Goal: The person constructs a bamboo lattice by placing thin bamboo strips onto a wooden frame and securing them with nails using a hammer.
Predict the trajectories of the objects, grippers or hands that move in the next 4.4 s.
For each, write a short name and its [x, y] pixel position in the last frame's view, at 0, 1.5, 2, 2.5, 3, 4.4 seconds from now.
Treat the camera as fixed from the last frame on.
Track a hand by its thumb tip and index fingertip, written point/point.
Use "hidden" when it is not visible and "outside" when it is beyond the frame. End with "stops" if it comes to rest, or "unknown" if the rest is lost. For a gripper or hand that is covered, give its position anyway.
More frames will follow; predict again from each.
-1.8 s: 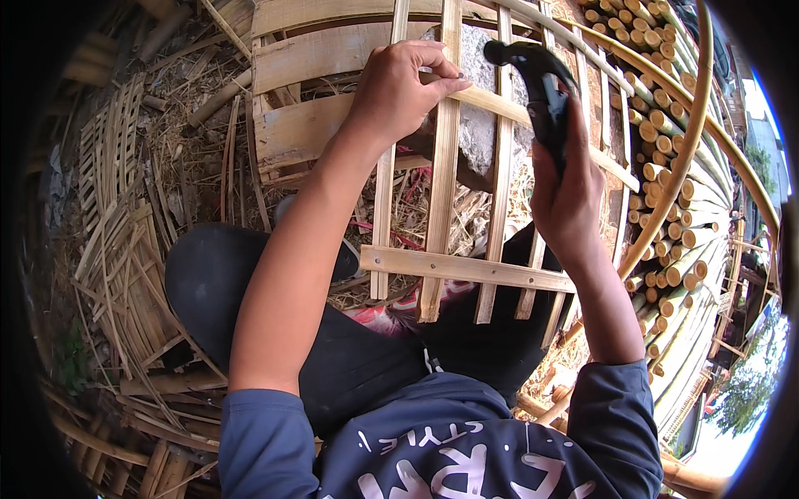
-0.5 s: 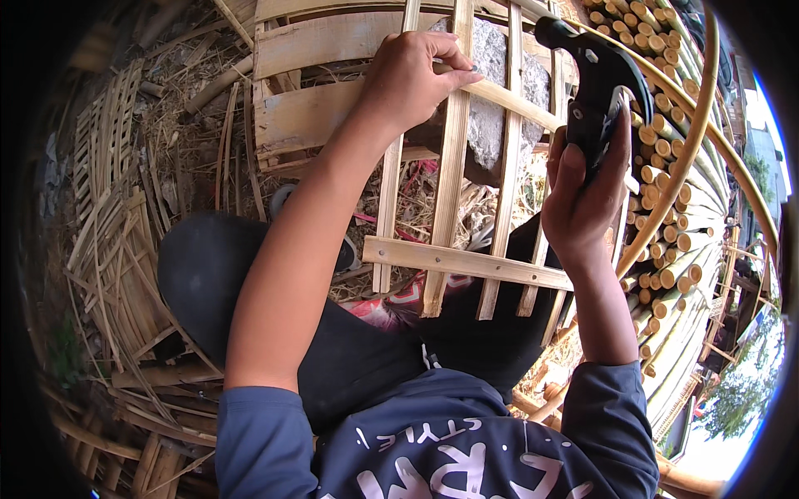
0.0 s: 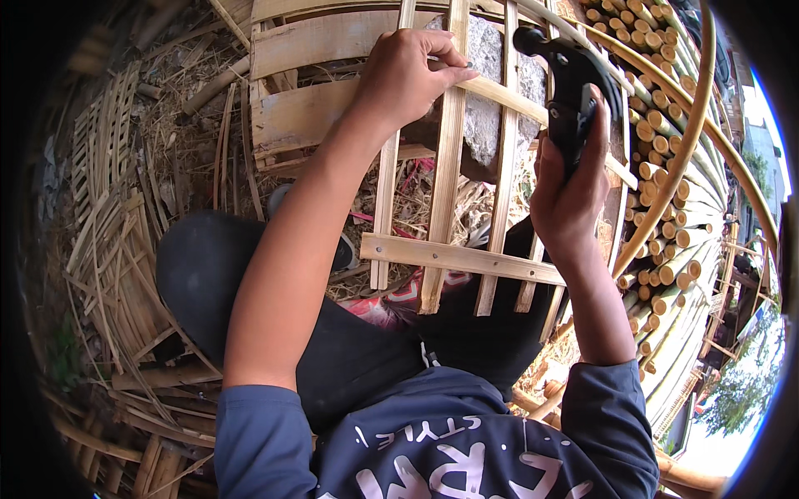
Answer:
black claw hammer: [571, 95] [596, 107] [594, 111] [589, 112] [590, 114] [593, 98]
thin bamboo strip: [522, 105] [536, 114] [544, 113] [545, 111] [548, 113] [555, 107]
left hand: [468, 76]/[453, 74] [479, 81]/[467, 77] [487, 81]/[477, 76] [489, 81]/[477, 75] [495, 83]/[484, 75] [486, 62]/[487, 49]
right hand: [537, 136]/[558, 83] [587, 149]/[609, 112] [587, 153]/[603, 118] [583, 154]/[598, 118] [583, 154]/[597, 119] [584, 145]/[608, 97]

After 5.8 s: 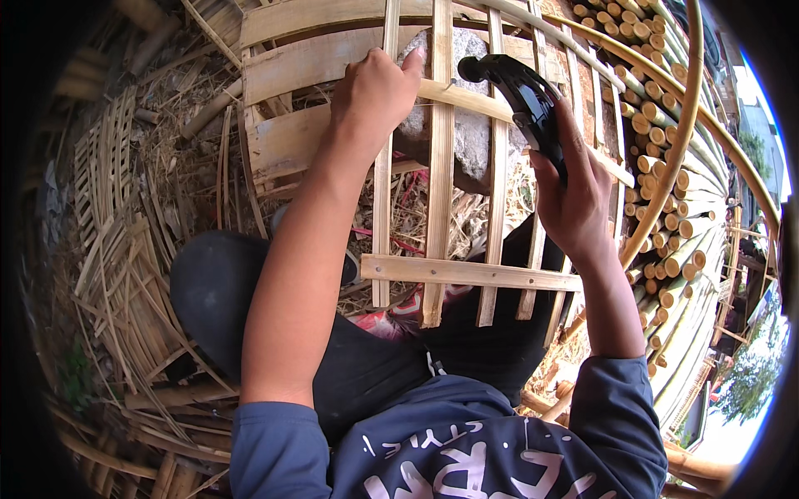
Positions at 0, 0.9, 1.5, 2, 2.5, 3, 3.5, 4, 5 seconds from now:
black claw hammer: [532, 105] [521, 106] [525, 104] [602, 135] [678, 173] [706, 209] [699, 240] [693, 251] [647, 125]
bamboo lattice panel: [499, 147] [499, 147] [499, 147] [499, 147] [512, 148] [558, 163] [579, 182] [575, 177] [558, 135]
thin bamboo strip: [504, 111] [490, 117] [492, 111] [519, 116] [571, 131] [679, 196] [680, 235] [696, 257] [690, 144]
left hand: [416, 53]/[385, 75] [392, 59]/[374, 80] [398, 57]/[376, 79] [417, 49]/[379, 74] [466, 44]/[424, 73] [584, 65]/[520, 74] [614, 112]/[562, 127] [605, 98]/[533, 133] [628, 83]/[629, 53]
right hand: [531, 151]/[546, 84] [502, 144]/[513, 85] [527, 145]/[548, 99] [597, 171]/[617, 132] [664, 177]/[665, 181] [706, 222]/[716, 214] [693, 258]/[710, 239] [688, 273]/[714, 253] [657, 148]/[667, 123]

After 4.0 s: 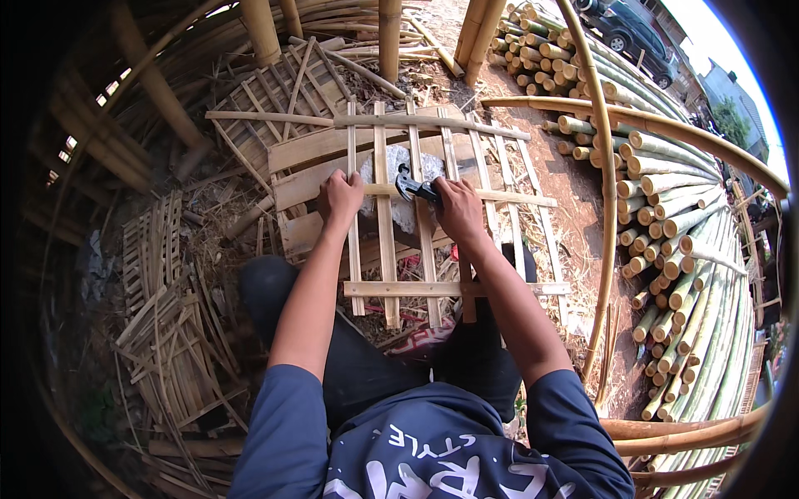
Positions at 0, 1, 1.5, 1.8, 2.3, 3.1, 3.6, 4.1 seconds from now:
black claw hammer: [419, 190] [422, 162] [413, 164] [413, 167] [411, 168] [415, 170] stops
bamboo lattice panel: [439, 206] [436, 183] [429, 186] [429, 189] [427, 191] [431, 190] stops
thin bamboo strip: [447, 193] [448, 154] [433, 157] [431, 161] [429, 163] [434, 163] [438, 165] [441, 165]
left hand: [357, 171]/[347, 186] [381, 158]/[375, 151] [378, 177]/[372, 167] [376, 178]/[372, 170] [375, 179]/[370, 175] [376, 178]/[373, 177] [379, 175]/[377, 179] [376, 169]/[374, 171]
right hand: [439, 200]/[436, 184] [437, 167]/[435, 154] [428, 167]/[424, 156] [428, 171]/[423, 159] [426, 173]/[422, 160] [429, 175]/[427, 161] stops

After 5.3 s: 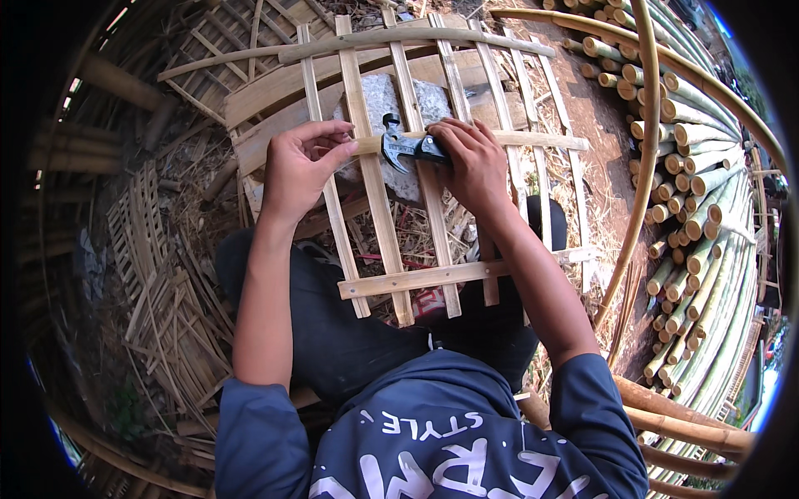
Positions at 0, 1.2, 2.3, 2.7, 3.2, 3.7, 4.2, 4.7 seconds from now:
black claw hammer: [412, 147] hidden [401, 149] [401, 149] [387, 153] [441, 129] [427, 144] [394, 129]
thin bamboo strip: [453, 140] [437, 141] [436, 143] [433, 143] [414, 144] [388, 142] [393, 143] [378, 147]
small metal nail: [352, 135] [360, 132] [359, 139] [358, 139] [342, 142] [325, 143] [327, 144] [319, 148]
left hand: [351, 142]/[352, 129] [356, 137]/[353, 130] [360, 143]/[349, 116] [362, 142]/[348, 120] [348, 147]/[336, 133] [331, 147]/[319, 138] [332, 148]/[321, 141] [323, 151]/[311, 144]

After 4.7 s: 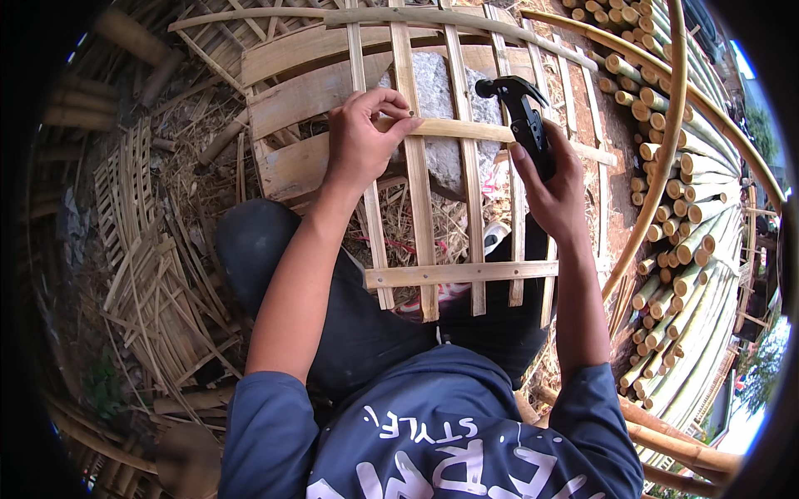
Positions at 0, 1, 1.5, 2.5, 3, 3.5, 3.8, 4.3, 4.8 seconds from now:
black claw hammer: [526, 120] [433, 119] [444, 115] [432, 128] [434, 130] [433, 130] [414, 141] [424, 139] [433, 142]
thin bamboo strip: [484, 131] [435, 129] [437, 130] [429, 128] [428, 131] [428, 133] [413, 139] [417, 137] [427, 143]
small metal nail: [411, 114] [388, 117] [390, 118] [397, 118] [400, 120] [392, 123] [390, 125] [386, 128] [391, 132]
left hand: [415, 119]/[401, 107] [387, 121]/[375, 108] [388, 121]/[377, 109] [397, 121]/[386, 110] [397, 122]/[386, 111] [389, 123]/[378, 109] [389, 133]/[379, 121] stops
right hand: [514, 145]/[522, 131] [440, 152]/[431, 97] [447, 149]/[446, 98] [443, 159]/[444, 112] [449, 166]/[453, 116] [437, 168]/[437, 121] [434, 171]/[437, 122] [430, 175]/[436, 129] [427, 172]/[425, 127]

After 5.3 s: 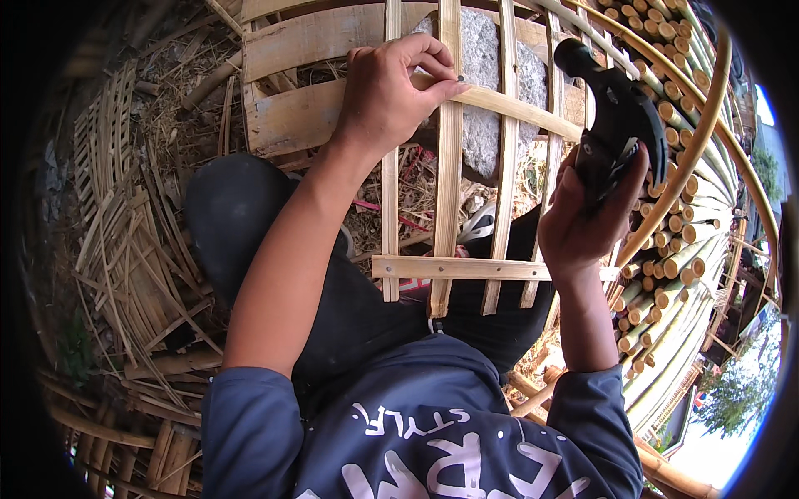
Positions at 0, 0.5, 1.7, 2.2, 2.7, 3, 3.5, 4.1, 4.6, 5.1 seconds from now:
black claw hammer: [614, 127] [571, 114] [741, 319] [725, 307] [713, 296] [685, 281] [677, 308] [672, 337] [701, 277] [682, 260]
bamboo lattice panel: [508, 138] [508, 138] [508, 138] [508, 138] [511, 127] [516, 130] [515, 121] [511, 129] [503, 132] [494, 131]
thin bamboo strip: [518, 110] [517, 104] [648, 155] [648, 148] [644, 129] [655, 150] [657, 206] [657, 230] [652, 160] [656, 160]
small metal nail: [461, 79] [466, 74] [578, 94] [582, 89] [569, 70] [575, 86] hidden hidden hidden hidden
left hand: [457, 83]/[443, 63] [457, 78]/[447, 59] [574, 102]/[581, 74] [576, 95]/[588, 69] [565, 81]/[569, 68] [573, 91]/[571, 81] [553, 123]/[537, 111] [564, 134]/[538, 119] [581, 95]/[582, 84] [593, 81]/[591, 74]
right hand: [555, 157]/[611, 111] [532, 151]/[563, 96] [740, 328]/[733, 330] [722, 317]/[716, 314] [709, 291]/[706, 287] [678, 279]/[679, 279] [663, 310]/[661, 306] [656, 341]/[659, 339] [688, 277]/[688, 278] [668, 262]/[669, 262]

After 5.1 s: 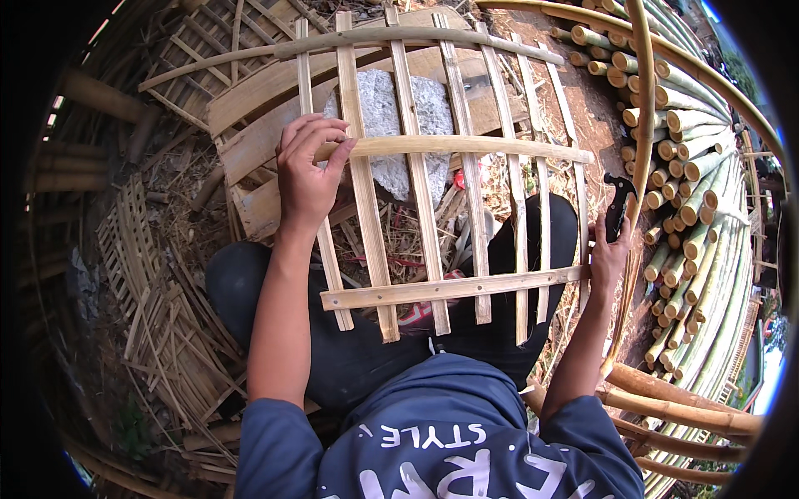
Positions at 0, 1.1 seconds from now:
thin bamboo strip: [454, 143] [469, 157]

